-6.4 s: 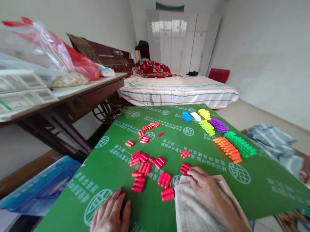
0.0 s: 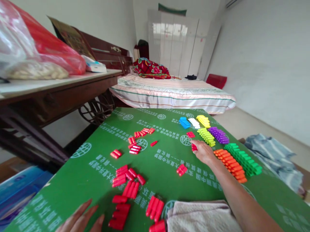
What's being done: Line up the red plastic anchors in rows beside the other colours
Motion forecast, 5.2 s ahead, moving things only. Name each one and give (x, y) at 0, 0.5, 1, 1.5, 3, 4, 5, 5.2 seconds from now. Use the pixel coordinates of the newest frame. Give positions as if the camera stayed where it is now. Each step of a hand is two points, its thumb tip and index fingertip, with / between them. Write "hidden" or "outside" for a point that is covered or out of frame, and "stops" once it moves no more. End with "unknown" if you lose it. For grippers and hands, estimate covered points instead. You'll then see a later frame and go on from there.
red plastic anchor strip: (194, 148) (194, 146) (194, 140) stops
red double plastic anchor: (131, 174) (131, 174) (131, 174) (131, 174) (131, 176) (194, 152) (197, 143) (197, 144)
right hand: (195, 151)/(189, 142) (192, 147)/(195, 146) (193, 142)/(197, 134) (192, 140)/(197, 133) (133, 176)/(133, 177) (194, 156)/(191, 148) (195, 143)/(203, 134) (196, 145)/(203, 135)

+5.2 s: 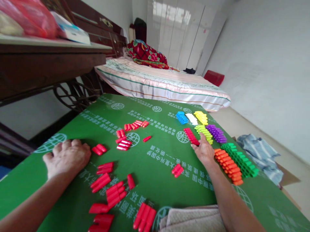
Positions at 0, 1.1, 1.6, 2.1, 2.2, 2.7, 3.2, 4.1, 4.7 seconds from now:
red single plastic anchor: (131, 181) (131, 181) (131, 181) (132, 187) (133, 190) (139, 182) (144, 176) (144, 175) (143, 173)
red triple plastic anchor: (124, 145) (124, 145) (124, 145) (124, 145) (124, 145) (124, 145) (124, 145) (124, 145) (121, 153)
left hand: (85, 142)/(81, 146) (86, 143)/(81, 146) (87, 147)/(82, 147) (89, 149)/(82, 149) (89, 149)/(82, 149) (89, 149)/(81, 149) (89, 149)/(82, 149) (89, 149)/(82, 149) (84, 146)/(81, 148)
right hand: (193, 144)/(201, 133) (193, 144)/(200, 134) (194, 144)/(198, 138) (136, 188)/(129, 185) (131, 195)/(122, 194) (147, 182)/(129, 183) (143, 182)/(138, 177) (142, 177)/(140, 176) (129, 156)/(122, 156)

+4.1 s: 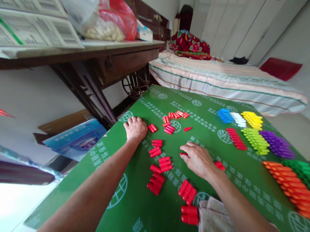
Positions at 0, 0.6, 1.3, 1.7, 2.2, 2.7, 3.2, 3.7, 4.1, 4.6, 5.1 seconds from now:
red triple plastic anchor: (170, 130) (167, 131) (175, 135) (179, 140) stops
red double plastic anchor: (157, 143) (157, 143) (157, 143) (157, 143) (157, 143) (153, 141) (188, 128) (206, 139) (206, 139) (233, 127) (232, 127)
left hand: (144, 123)/(140, 121) (142, 119)/(139, 120) (143, 119)/(139, 119) (143, 120)/(139, 120) (142, 121)/(139, 121) (143, 118)/(139, 120) stops
right hand: (183, 155)/(180, 153) (172, 135)/(167, 134) (176, 141)/(176, 139) (179, 145)/(179, 143) (181, 134)/(180, 133) (157, 142)/(154, 143) (192, 131)/(187, 133) (206, 141)/(203, 140) (208, 141)/(204, 140) (232, 130)/(234, 121) (231, 129)/(234, 119)

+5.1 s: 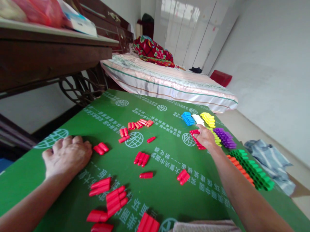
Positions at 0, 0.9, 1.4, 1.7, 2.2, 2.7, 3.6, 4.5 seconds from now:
red single plastic anchor: (146, 175) (146, 175) (146, 175) (146, 175) (146, 175) (146, 175) (153, 174) (198, 134)

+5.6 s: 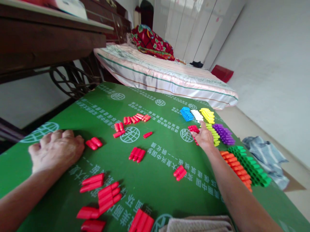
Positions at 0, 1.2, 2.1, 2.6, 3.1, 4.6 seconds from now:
red single plastic anchor: (148, 135) (144, 135) (166, 145) (198, 135) (198, 133) (196, 137)
right hand: (193, 131)/(200, 121) (143, 138)/(145, 139) (166, 146)/(167, 146) (195, 134)/(204, 124) (194, 133)/(203, 123) (177, 176)/(173, 167)

